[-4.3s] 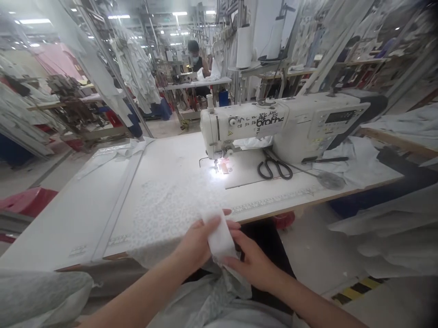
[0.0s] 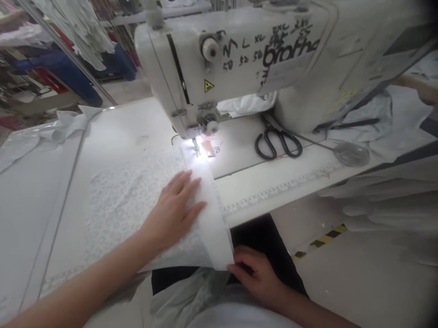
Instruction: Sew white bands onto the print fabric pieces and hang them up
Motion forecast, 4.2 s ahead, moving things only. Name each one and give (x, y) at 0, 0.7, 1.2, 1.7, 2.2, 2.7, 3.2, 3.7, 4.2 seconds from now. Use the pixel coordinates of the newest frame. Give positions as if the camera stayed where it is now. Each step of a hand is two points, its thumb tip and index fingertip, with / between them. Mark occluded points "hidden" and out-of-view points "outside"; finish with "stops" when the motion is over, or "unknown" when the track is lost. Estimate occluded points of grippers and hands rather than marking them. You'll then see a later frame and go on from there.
leopard print fabric piece: (133, 210) (145, 220) (137, 225) (133, 227) (133, 197) (132, 194) (135, 188) (147, 194) (144, 196)
white fabric band: (212, 214) (214, 219) (211, 226) (208, 222) (197, 196) (201, 191) (195, 181) (203, 187) (207, 194)
left hand: (201, 200)/(200, 178) (192, 201)/(190, 181) (200, 220)/(204, 202) (200, 225)/(203, 199) (193, 197)/(201, 183) (196, 189)/(198, 170) (189, 171)/(192, 151) (191, 265)/(218, 243) (216, 269)/(227, 260)
right hand: (230, 264)/(232, 275) (237, 274)/(249, 288) (245, 293)/(227, 292) unknown

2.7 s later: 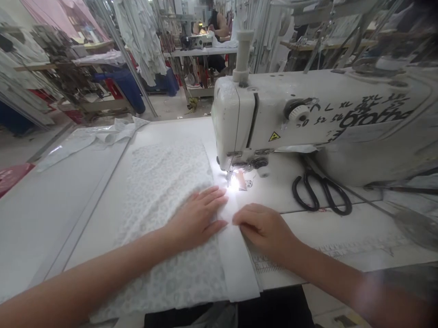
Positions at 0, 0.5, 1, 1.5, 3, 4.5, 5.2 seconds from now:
leopard print fabric piece: (164, 214) (167, 208) (177, 218) (177, 223) (179, 224) (172, 194) (173, 174)
white fabric band: (231, 228) (226, 214) (233, 222) (239, 235) (238, 238) (226, 202) (219, 181)
left hand: (226, 223)/(230, 201) (221, 200)/(226, 179) (206, 323)/(243, 303) outside outside (224, 233)/(231, 213) (219, 193)/(223, 176)
right hand: (244, 222)/(235, 229) (243, 219)/(227, 219) (247, 311)/(243, 312) outside outside (252, 265)/(241, 275) (236, 201)/(234, 210)

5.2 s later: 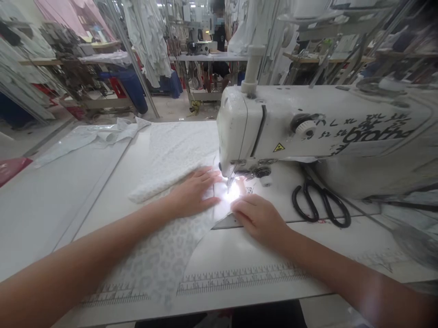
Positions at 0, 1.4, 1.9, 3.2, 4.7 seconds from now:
leopard print fabric piece: (174, 178) (177, 170) (177, 170) (181, 165) (83, 199)
white fabric band: (220, 187) hidden hidden hidden (50, 244)
left hand: (219, 199)/(224, 182) (222, 205)/(219, 210) (221, 206)/(234, 200) (221, 198)/(231, 193) (174, 226)/(177, 211)
right hand: (237, 209)/(234, 217) (244, 205)/(235, 207) (240, 205)/(234, 204) (238, 206)/(232, 196) (158, 244)/(164, 202)

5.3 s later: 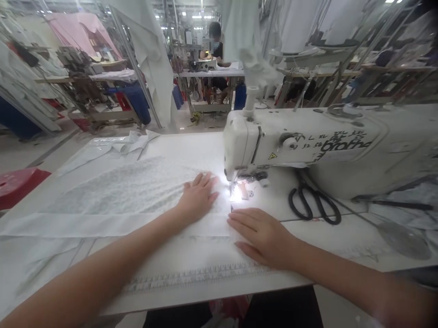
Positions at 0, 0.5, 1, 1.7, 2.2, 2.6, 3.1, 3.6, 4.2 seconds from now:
leopard print fabric piece: (130, 191) (149, 177) (152, 180) (151, 174) (151, 174) (152, 174) (153, 175) (142, 178) (121, 182)
white fabric band: (113, 225) (140, 205) (143, 205) (145, 201) (142, 200) (143, 203) (143, 201) (129, 202) (94, 216)
black scissors: (310, 198) (310, 198) (310, 198) (310, 198) (310, 198) (310, 198) (310, 198) (305, 197) (316, 206)
right hand: (239, 242)/(229, 224) (244, 220)/(236, 204) (244, 219)/(237, 202) (242, 218)/(235, 198) (241, 219)/(236, 199) (250, 211)/(243, 196) (245, 224)/(238, 201) (301, 200)/(302, 196) (321, 212)/(328, 215)

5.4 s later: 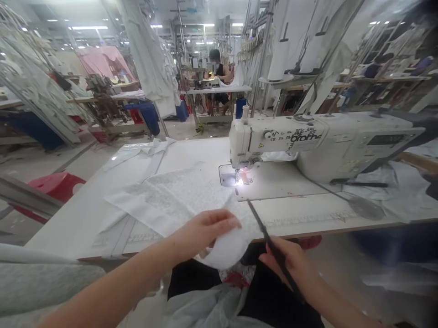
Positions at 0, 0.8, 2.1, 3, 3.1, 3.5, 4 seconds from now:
leopard print fabric piece: (174, 202) (178, 205) (184, 199) (197, 288) (203, 296) (206, 304) (186, 299)
white fabric band: (144, 214) (149, 215) (162, 217) (214, 261) (219, 243) (191, 288) (156, 274)
black scissors: (272, 246) (274, 246) (312, 195) stops
second pale print fabric piece: (205, 308) (205, 308) (205, 308) (205, 308) (205, 308) outside outside
left hand: (235, 220)/(237, 229) (237, 225)/(240, 222) (229, 239)/(229, 214) (211, 244)/(220, 234) (208, 240)/(218, 229) (199, 295)/(203, 287) (163, 268)/(163, 266)
right hand: (257, 253)/(271, 261) (278, 268)/(290, 252) (241, 238)/(244, 248) (228, 255)/(233, 253) (224, 260)/(228, 261) (229, 257)/(233, 268) (228, 283)/(236, 292)

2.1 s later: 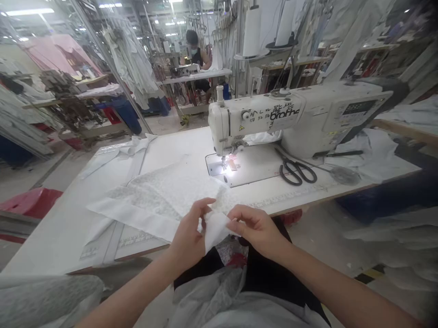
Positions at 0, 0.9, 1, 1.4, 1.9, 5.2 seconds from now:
leopard print fabric piece: (164, 196) (189, 281) (196, 286) (200, 293) (183, 293) hidden
white fabric band: (140, 218) (204, 253) (208, 235) (182, 283) (147, 277) hidden
second pale print fabric piece: (209, 293) (209, 293) (209, 293) (219, 314) (220, 314) hidden
left hand: (218, 227)/(215, 203) (200, 235)/(207, 224) (197, 232)/(205, 219) (191, 286)/(196, 277) (156, 267)/(157, 265) unknown
right hand: (227, 224)/(231, 233) (218, 243)/(222, 240) (214, 248)/(218, 248) (222, 244)/(228, 253) (225, 267)/(233, 273) unknown

